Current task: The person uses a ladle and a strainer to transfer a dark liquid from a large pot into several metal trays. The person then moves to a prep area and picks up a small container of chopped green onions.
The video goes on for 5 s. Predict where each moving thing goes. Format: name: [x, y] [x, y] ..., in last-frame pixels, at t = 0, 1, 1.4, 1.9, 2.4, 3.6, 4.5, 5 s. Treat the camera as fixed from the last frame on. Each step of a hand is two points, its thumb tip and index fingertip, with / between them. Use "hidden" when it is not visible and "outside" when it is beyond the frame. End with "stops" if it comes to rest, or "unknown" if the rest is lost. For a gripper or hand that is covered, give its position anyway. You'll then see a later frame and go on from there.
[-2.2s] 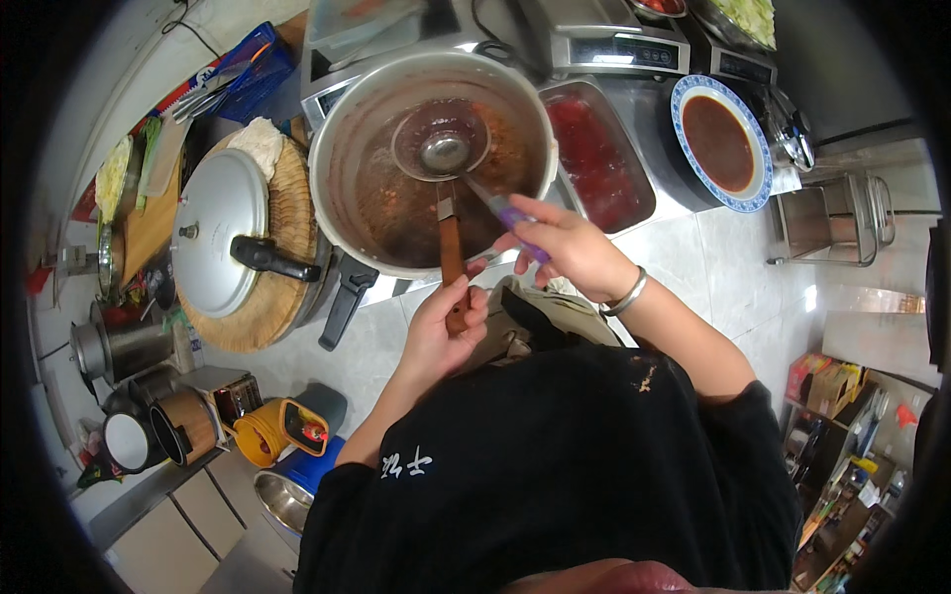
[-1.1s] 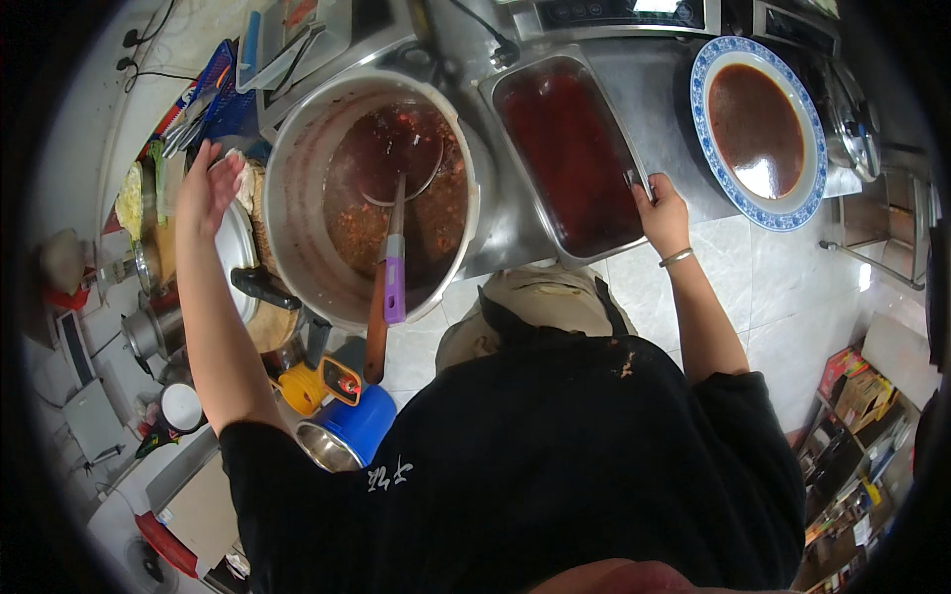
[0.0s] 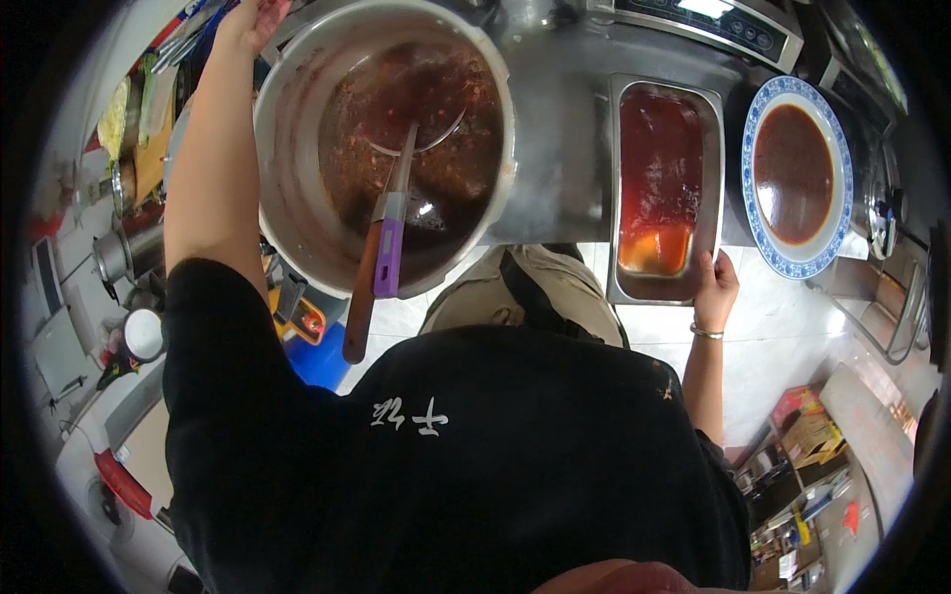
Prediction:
purple-handled ladle: [398, 190] [398, 190] [398, 190] [398, 190] [398, 190] [432, 231] [460, 117] [458, 149]
wooden-handled mesh strainer: [377, 220] [377, 220] [377, 220] [377, 220] [393, 213] [294, 232] [373, 215] [377, 211]
rectangular steel tray of dark liquid: [664, 190] [669, 177] [621, 149] [595, 134] [581, 172] stops
left hand: outside outside [162, 73]/[170, 66] [271, 293]/[279, 290] [350, 320]/[383, 306] [311, 349]/[281, 317] [364, 321]/[371, 316] [368, 316]/[372, 315]
right hand: [706, 253]/[701, 258] [707, 241]/[703, 243] [668, 209]/[667, 221] [643, 186]/[644, 184] [432, 267]/[435, 235] [508, 294]/[478, 261] [569, 193]/[533, 142] [530, 195]/[524, 156]

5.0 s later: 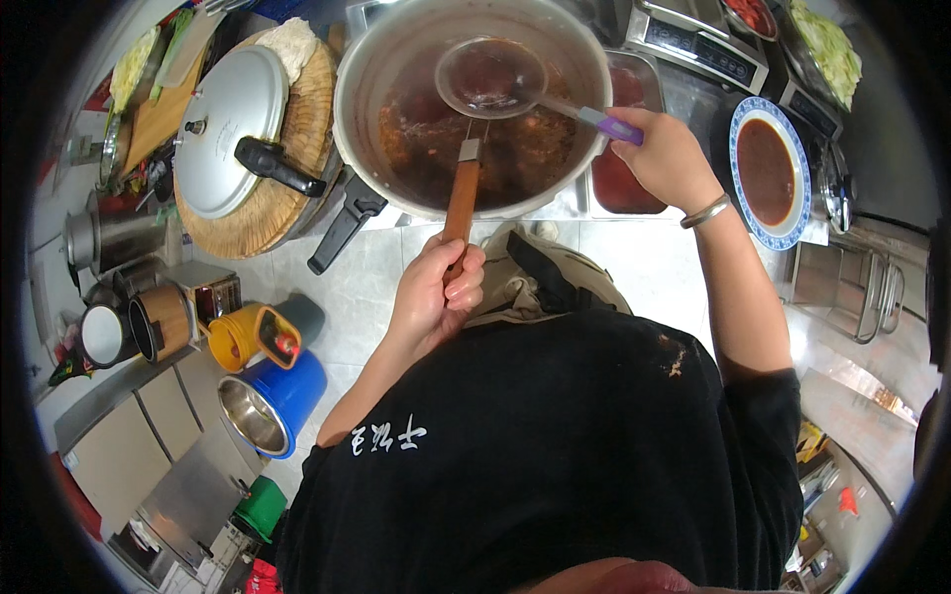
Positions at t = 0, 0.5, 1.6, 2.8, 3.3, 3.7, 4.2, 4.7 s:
purple-handled ladle: [559, 105] [604, 101] [711, 158] [623, 110] [726, 172] [708, 165] [562, 114] [530, 141]
left hand: [456, 242]/[459, 243] [456, 243]/[460, 240] [452, 242]/[456, 245] [453, 242]/[459, 243] [451, 240]/[455, 245] [449, 236]/[456, 245] [330, 172]/[336, 182] outside
right hand: [622, 140]/[612, 116] [692, 178]/[682, 137] [757, 254]/[753, 220] [710, 192]/[704, 158] [780, 263]/[786, 231] [758, 249]/[753, 219] [643, 169]/[634, 131] [587, 194]/[586, 145]

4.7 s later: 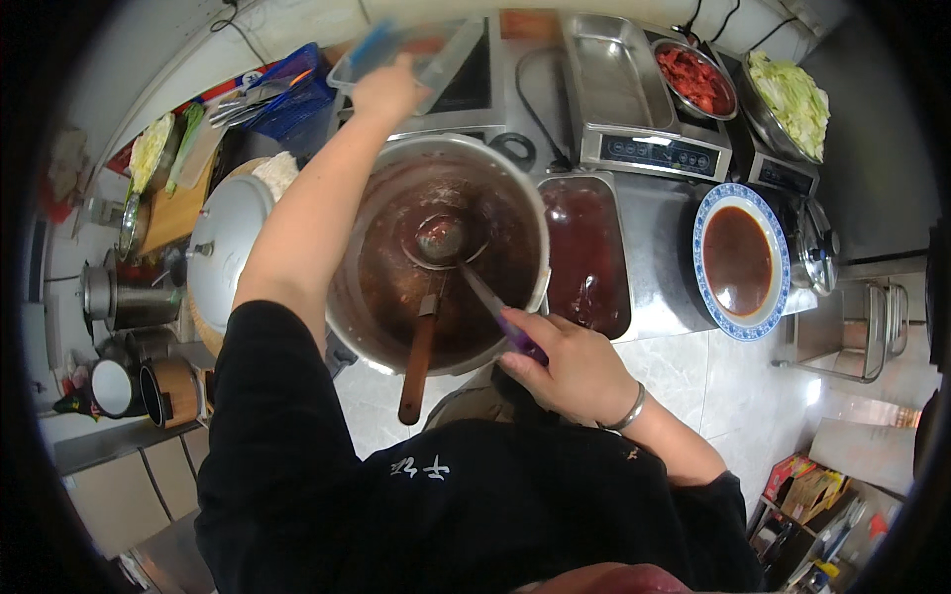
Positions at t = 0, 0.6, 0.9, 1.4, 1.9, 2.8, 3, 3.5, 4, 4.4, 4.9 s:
purple-handled ladle: [483, 291] [447, 290] stops
rectangular steel tray of dark liquid: [584, 252] [584, 252] [576, 262] [571, 261] [578, 270] [675, 270] [695, 243] [608, 106] [455, 74] [431, 88] [429, 89]
clear plastic box with blue clip: [413, 62] [383, 43] [380, 38] [388, 35] stops
left hand: [427, 90]/[406, 62] [324, 85]/[311, 52] [314, 79]/[298, 46] [532, 131]/[533, 120] [535, 188]/[530, 182] [603, 186]/[589, 182] [608, 151]/[594, 152] [478, 65]/[470, 76] [348, 98]/[346, 106] [338, 122]/[339, 126] [339, 119]/[335, 123]
right hand: [510, 361]/[515, 311] [655, 319]/[661, 299] [620, 324]/[628, 316] [603, 339]/[594, 350] [627, 336]/[623, 343] [750, 336]/[750, 345] [796, 300]/[791, 298] [744, 114]/[744, 120] [546, 30]/[554, 38] [502, 43]/[514, 48] [503, 38]/[509, 49]

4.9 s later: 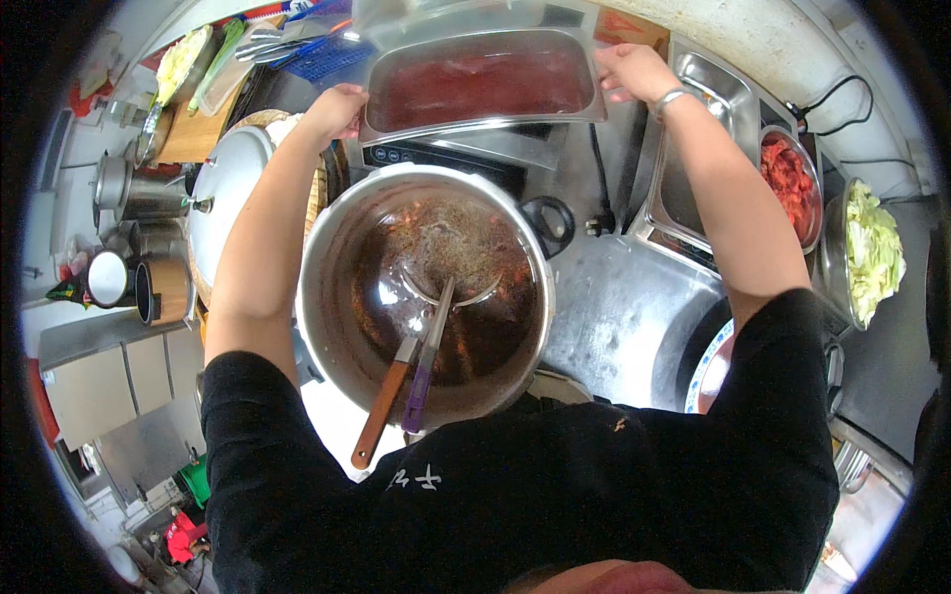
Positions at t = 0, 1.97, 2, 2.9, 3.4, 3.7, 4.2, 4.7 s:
rectangular steel tray: [701, 141] [582, 342] [582, 342] [586, 355] stops
rectangular steel tray: hidden hidden hidden [695, 208] [702, 164] stops
steel bowl of chopped tomatoes: [789, 186] [789, 186] [789, 186] [789, 186] [789, 186] [788, 154] [766, 233] [766, 233]
left hand: [370, 92]/[367, 92] [398, 426]/[427, 368] [398, 430]/[427, 373] [378, 454]/[391, 401] [366, 443]/[356, 379] [350, 443]/[332, 385] [318, 424]/[295, 389] [366, 415]/[396, 396]
right hand: [592, 52]/[595, 66] [617, 391]/[630, 400] [614, 392]/[627, 400] [718, 258]/[713, 252] [770, 210]/[751, 205] [781, 175]/[769, 166] [646, 363]/[641, 334] [418, 403]/[430, 374]

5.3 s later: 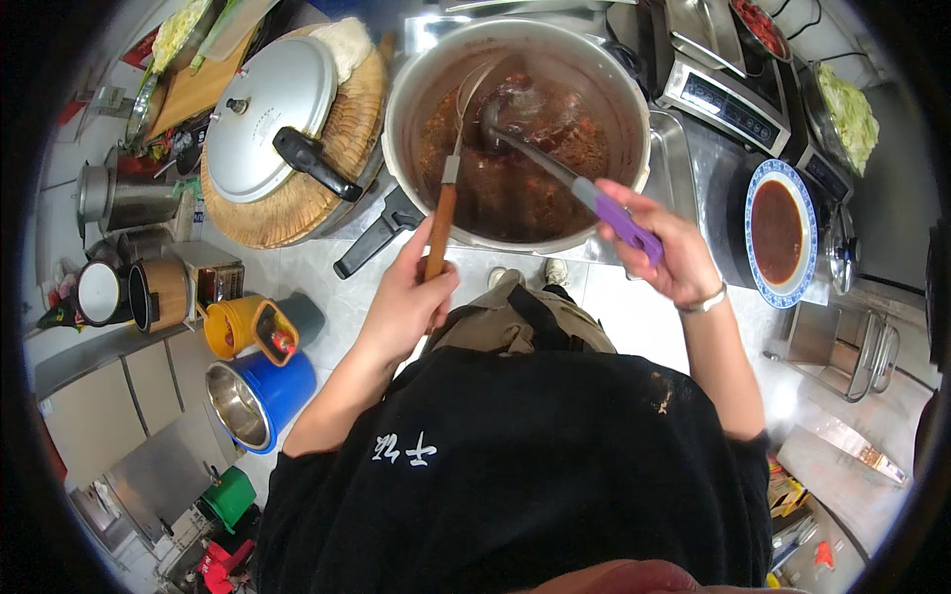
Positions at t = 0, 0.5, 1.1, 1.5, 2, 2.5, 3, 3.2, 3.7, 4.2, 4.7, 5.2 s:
purple-handled ladle: [562, 172] [639, 204] [618, 198] [687, 170] [608, 131] [611, 113] [591, 147] [589, 154] [688, 173] [728, 245] [711, 241] [631, 133]
wooden-handled mesh strainer: [450, 169] [414, 189] [422, 203] [458, 198] [502, 191] [508, 187] stops
left hand: [456, 283]/[438, 223] [403, 314]/[380, 244] [387, 324]/[384, 261] [432, 310]/[448, 268] [484, 270]/[502, 265] [492, 257]/[511, 259] stops
right hand: [634, 211]/[602, 183] [701, 306]/[673, 262] [667, 270]/[627, 247] [705, 283]/[692, 233] [669, 207]/[663, 173] [664, 170]/[655, 143] [646, 187]/[643, 164] [646, 196]/[644, 174] [749, 266]/[753, 230] [757, 323]/[764, 299] [733, 321]/[738, 295] [687, 211]/[682, 180]

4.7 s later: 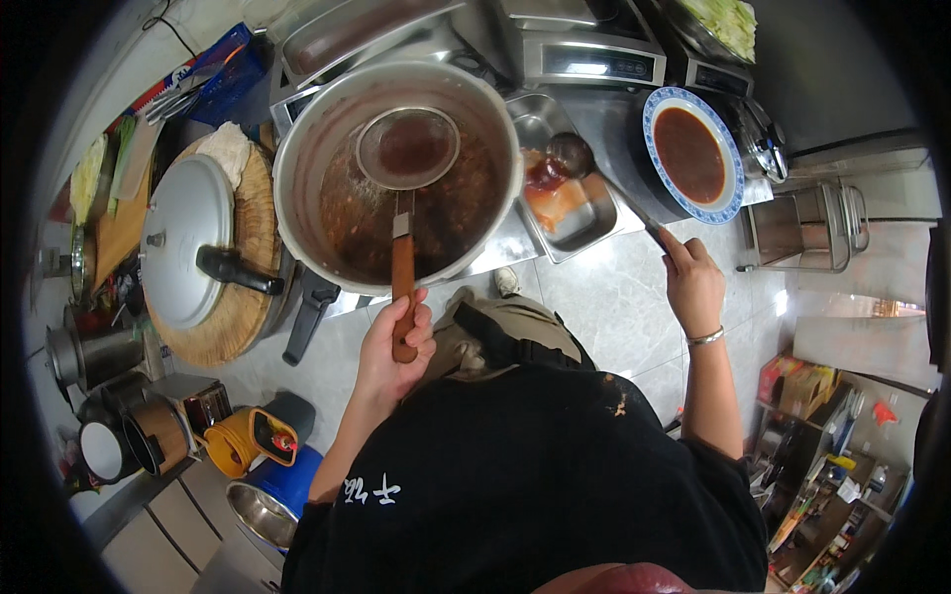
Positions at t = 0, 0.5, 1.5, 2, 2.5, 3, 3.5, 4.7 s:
purple-handled ladle: [618, 193] [487, 133] [476, 165] [624, 166] [633, 209] [609, 127] [482, 147] [649, 180]
right hand: [671, 258]/[664, 232] [568, 179]/[550, 152] [554, 193]/[548, 172] [708, 237]/[702, 202] [682, 256]/[685, 231] [675, 220]/[673, 186] [537, 168]/[518, 147] [726, 255]/[724, 224]

